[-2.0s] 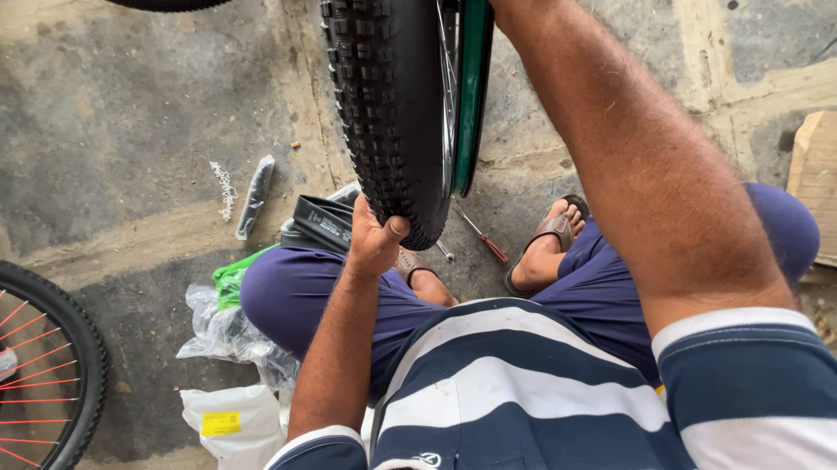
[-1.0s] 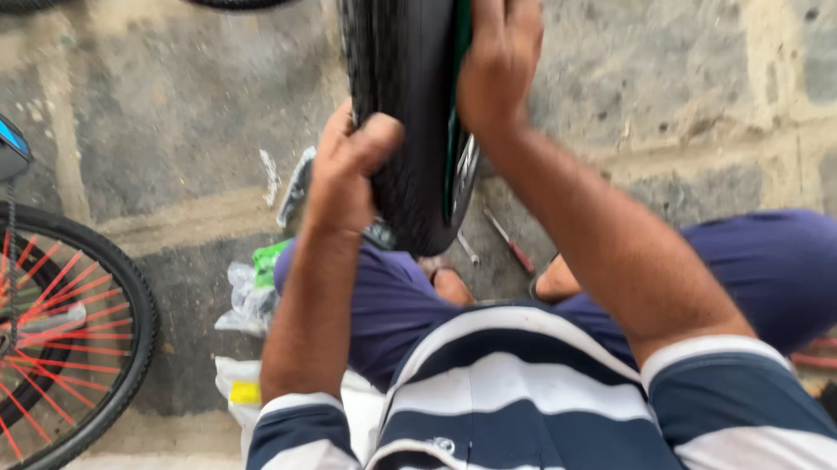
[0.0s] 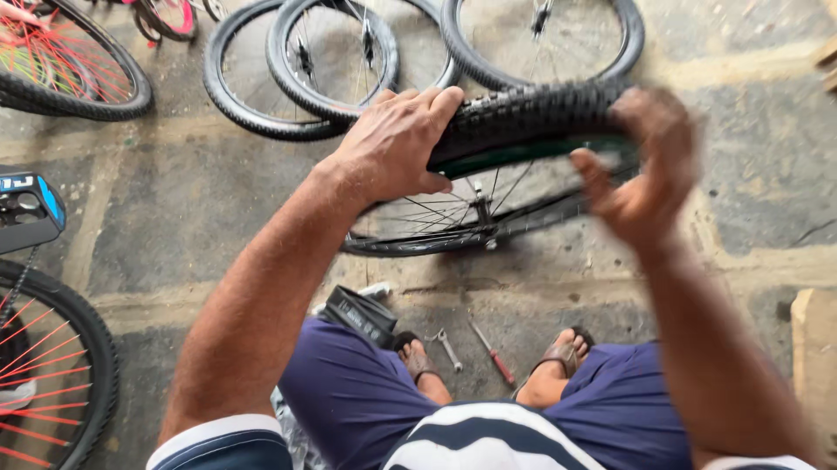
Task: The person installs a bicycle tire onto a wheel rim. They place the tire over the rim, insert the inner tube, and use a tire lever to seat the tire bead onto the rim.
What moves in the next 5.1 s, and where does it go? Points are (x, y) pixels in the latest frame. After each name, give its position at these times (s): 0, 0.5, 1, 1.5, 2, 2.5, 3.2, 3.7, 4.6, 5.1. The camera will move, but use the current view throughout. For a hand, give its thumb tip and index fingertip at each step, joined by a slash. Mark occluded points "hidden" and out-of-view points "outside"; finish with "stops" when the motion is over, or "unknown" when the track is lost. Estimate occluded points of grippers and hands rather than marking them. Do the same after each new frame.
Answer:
bicycle wheel with knobby black tire and green rim tape: (487, 183) (498, 180) (502, 189) (520, 208) (499, 190) (497, 195) (520, 225) (501, 211) (501, 219) (512, 228)
red-handled screwdriver: (494, 355) (494, 355) (494, 355) (494, 355) (494, 355) (494, 355) (494, 355) (494, 355) (453, 290) (427, 249)
left hand: (441, 191)/(447, 101) (464, 110)/(479, 115) (449, 105)/(479, 114) (486, 146)/(515, 155) (459, 119)/(503, 130) (466, 108)/(500, 126) (445, 222)/(435, 176) (443, 210)/(419, 194) (395, 215)/(380, 178) (411, 220)/(398, 177)
right hand: (569, 157)/(610, 112) (522, 228)/(553, 167) (521, 247)/(522, 189) (523, 113)/(496, 107) (517, 208)/(496, 193) (471, 256)/(465, 231) (501, 183)/(527, 167) (490, 187)/(525, 164) (431, 341)/(430, 338) (428, 256)/(420, 249)

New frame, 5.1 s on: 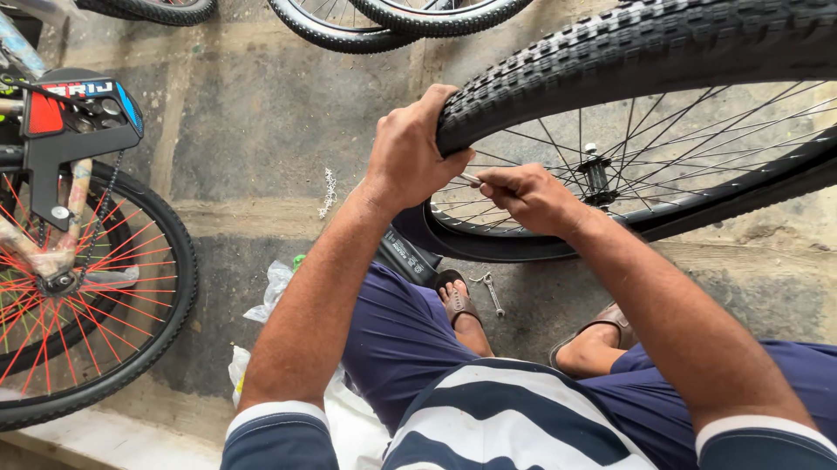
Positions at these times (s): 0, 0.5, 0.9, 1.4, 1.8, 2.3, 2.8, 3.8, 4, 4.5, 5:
bicycle wheel with knobby black tire and green rim tape: (595, 170) (616, 183) (617, 191) (620, 173) (630, 169) (646, 174) (598, 118) (543, 126) stops
black rubber inner tube: (408, 257) (408, 257) (408, 257) (408, 257) (408, 257) (408, 257) (408, 257) (408, 257) (383, 249) (273, 196) hidden
red-handled screwdriver: (487, 184) (409, 233) (426, 280) (487, 219) (483, 221) (489, 219) (520, 305) (528, 306) (535, 313) (528, 307) (528, 307)
left hand: (469, 150)/(458, 95) (498, 176)/(498, 98) (524, 195)/(510, 108) (463, 180)/(444, 140) (484, 187)/(467, 143) (493, 196)/(495, 142) (458, 157)/(404, 102) (415, 172)/(400, 138) (415, 227)/(389, 181) (319, 172)/(299, 170) unknown
right hand: (485, 192)/(477, 184) (408, 220)/(408, 210) (425, 288)/(420, 283) (486, 225)/(491, 224) (472, 213)/(478, 184) (466, 214)/(473, 185) (517, 313)/(512, 304) (520, 332)/(519, 312) (535, 331)/(534, 309) (579, 359)/(577, 315) (520, 268)/(569, 171)

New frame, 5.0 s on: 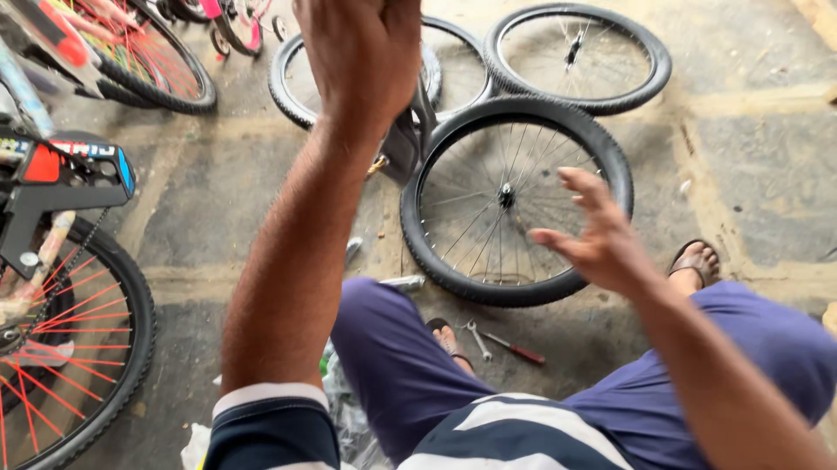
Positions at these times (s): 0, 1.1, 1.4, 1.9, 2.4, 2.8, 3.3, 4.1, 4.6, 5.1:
black rubber inner tube: hidden (507, 147) (458, 79) (495, 172) (484, 190) (463, 185) (471, 172) (486, 154) (478, 170) (481, 190)
right hand: (533, 242)/(558, 172) (510, 210)/(496, 216) (589, 111)/(595, 117) (540, 256)/(551, 232) (539, 265)/(545, 257) (514, 259)/(509, 261) (507, 263)/(501, 272) (507, 260)/(502, 266) (505, 267)/(504, 265) (518, 276)/(509, 285)

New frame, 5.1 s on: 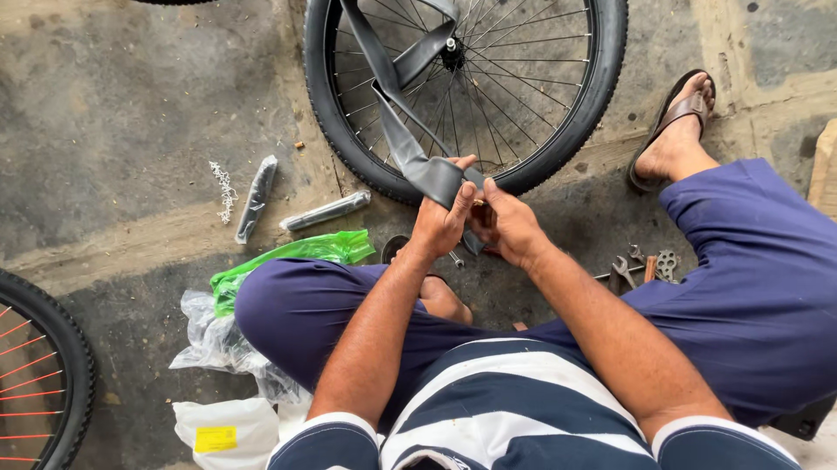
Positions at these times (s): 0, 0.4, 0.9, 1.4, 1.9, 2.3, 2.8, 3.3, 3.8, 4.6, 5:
left hand: (472, 185)/(471, 157) (472, 182)/(472, 155) (473, 188)/(469, 162) (477, 199)/(473, 179) (476, 197)/(473, 182) (477, 199)/(474, 182) (477, 200)/(475, 182) (464, 184)/(456, 169) (465, 178)/(455, 164) (455, 165)/(462, 162) (457, 167)/(472, 169)
right hand: (483, 186)/(473, 198) (476, 192)/(474, 195) (489, 189)/(477, 187) (493, 186)/(489, 189) (488, 193)/(486, 191) (486, 188)/(478, 192) (490, 189)/(480, 191) (524, 215)/(526, 207) (495, 165)/(491, 155) (484, 177)/(482, 172) (476, 181)/(477, 182)

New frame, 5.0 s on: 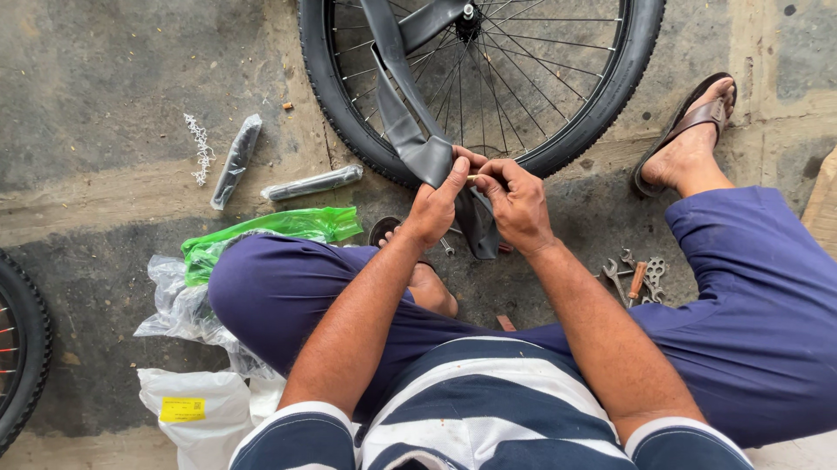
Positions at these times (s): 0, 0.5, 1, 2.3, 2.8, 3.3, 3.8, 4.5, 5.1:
black rubber inner tube: (413, 115) (406, 98) (470, 44) (486, 53) (481, 42) (457, 68) (478, 93) (471, 113) (467, 118)
left hand: (461, 160)/(476, 162) (376, 103)/(407, 98) (344, 24)/(359, 13) (418, 120)/(407, 114) (398, 106)/(391, 94) (327, 68)/(311, 63) (370, 146)/(358, 143) (358, 127)/(339, 123) (438, 215)/(431, 191)
right hand: (479, 177)/(480, 178) (450, 247)/(457, 189) (672, 7)/outside (578, 125)/(569, 113) (560, 146)/(552, 133) (472, 217)/(459, 210) unknown

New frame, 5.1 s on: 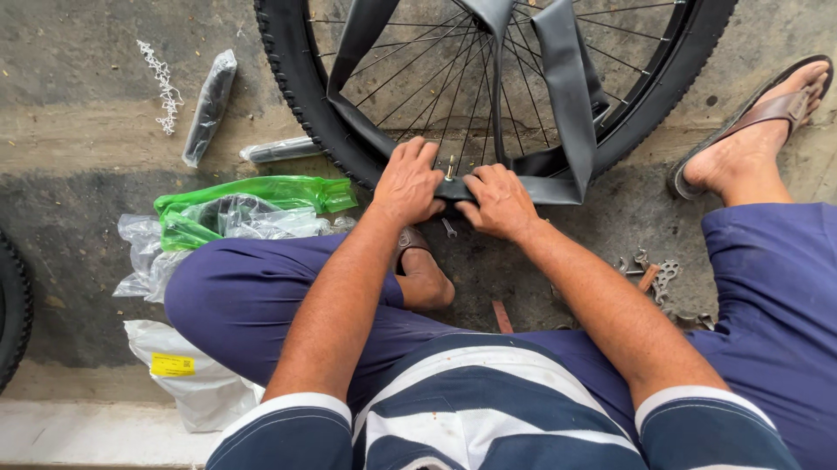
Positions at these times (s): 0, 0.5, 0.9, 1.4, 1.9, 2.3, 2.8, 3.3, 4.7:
bicycle wheel with knobby black tire and green rim tape: (489, 18) (489, 18) (489, 18) (489, 18) (483, 28) (477, 41) (473, 48) (474, 57) (470, 68)
black rubber inner tube: (490, 91) (489, 95) (488, 98) (488, 100) (496, 99) (496, 107) (499, 113) (497, 121) (497, 131)
left hand: (442, 204)/(437, 176) (421, 209)/(427, 185) (412, 206)/(422, 190) (410, 190)/(412, 182) (429, 201)/(430, 200) (446, 219)/(445, 214) (461, 193)/(468, 189) (460, 203)/(462, 196) (455, 200)/(462, 199)
right hand: (457, 197)/(456, 170) (439, 158)/(434, 148) (444, 165)/(436, 151) (439, 193)/(456, 148) (456, 209)/(452, 197) (464, 242)/(460, 213) stops

